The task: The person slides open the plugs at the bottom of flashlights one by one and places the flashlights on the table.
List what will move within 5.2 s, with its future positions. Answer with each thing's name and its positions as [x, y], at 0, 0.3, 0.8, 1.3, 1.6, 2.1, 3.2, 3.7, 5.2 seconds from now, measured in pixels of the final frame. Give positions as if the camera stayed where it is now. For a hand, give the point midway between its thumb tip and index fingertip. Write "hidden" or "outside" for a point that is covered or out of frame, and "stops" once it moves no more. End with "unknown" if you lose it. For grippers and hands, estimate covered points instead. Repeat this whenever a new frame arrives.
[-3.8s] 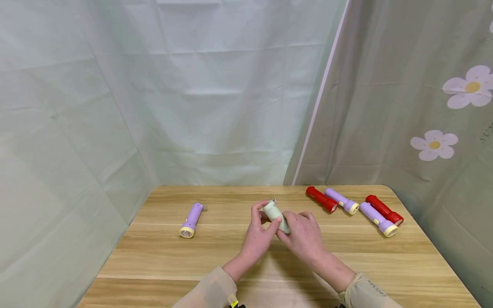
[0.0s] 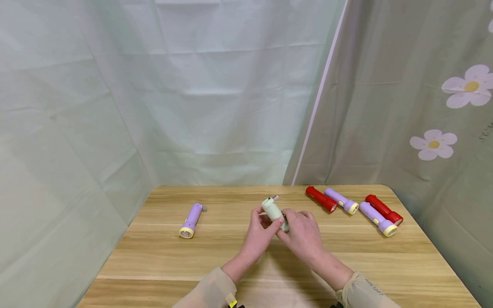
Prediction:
pale green flashlight: [275, 215] [274, 214] [270, 215] [253, 219] [241, 219] [224, 219] [216, 222] [215, 223] hidden
left hand: [267, 214] [267, 214] [261, 212] [245, 214] [233, 214] [218, 214] [209, 221] [207, 222] [236, 207]
right hand: [270, 223] [269, 222] [270, 222] [288, 223] [302, 223] [317, 222] [333, 217] [331, 218] [355, 213]

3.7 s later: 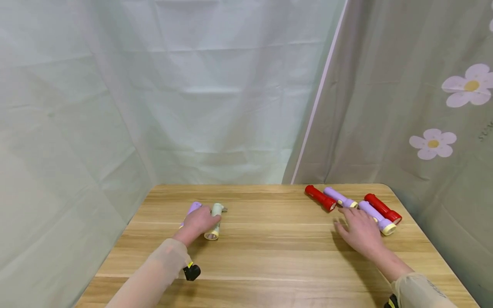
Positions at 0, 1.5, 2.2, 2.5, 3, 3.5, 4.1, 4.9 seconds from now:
purple flashlight with yellow rim: [377, 218] [377, 218] [376, 217] [376, 217] [376, 219] [374, 227] stops
left hand: [206, 220] [236, 206] [284, 242] [298, 253] [310, 259] [313, 261] [316, 264] [310, 262]
right hand: [330, 217] [354, 212] [369, 215] [369, 217] [370, 221] [369, 230] [367, 230] [364, 233]

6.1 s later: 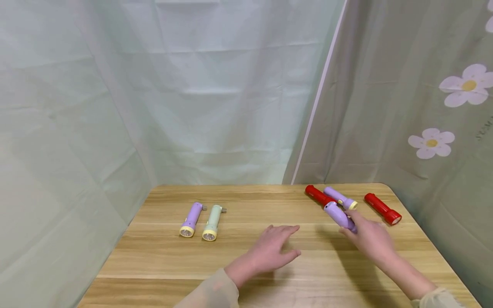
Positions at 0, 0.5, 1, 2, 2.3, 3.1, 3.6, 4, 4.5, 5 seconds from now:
purple flashlight with yellow rim: [341, 219] [322, 219] [306, 216] [287, 213] [284, 214] stops
left hand: [292, 239] [276, 222] [269, 212] [272, 205] [270, 204] [269, 206] stops
right hand: [334, 223] [314, 224] [297, 221] [279, 219] [278, 219] [276, 220] stops

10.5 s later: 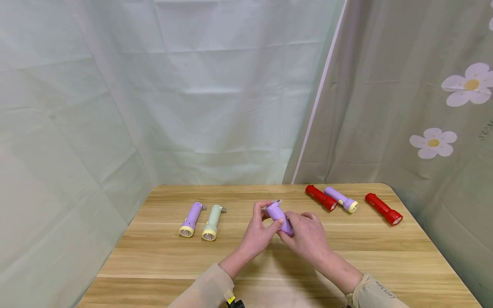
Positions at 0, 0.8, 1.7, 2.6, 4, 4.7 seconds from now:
purple flashlight with yellow rim: [281, 219] [281, 220] [280, 218] [279, 215] [266, 218] [247, 218]
left hand: [270, 212] [270, 213] [269, 208] [270, 214] [256, 213] [238, 210]
right hand: [274, 227] [274, 227] [274, 225] [273, 220] [270, 222] [285, 225]

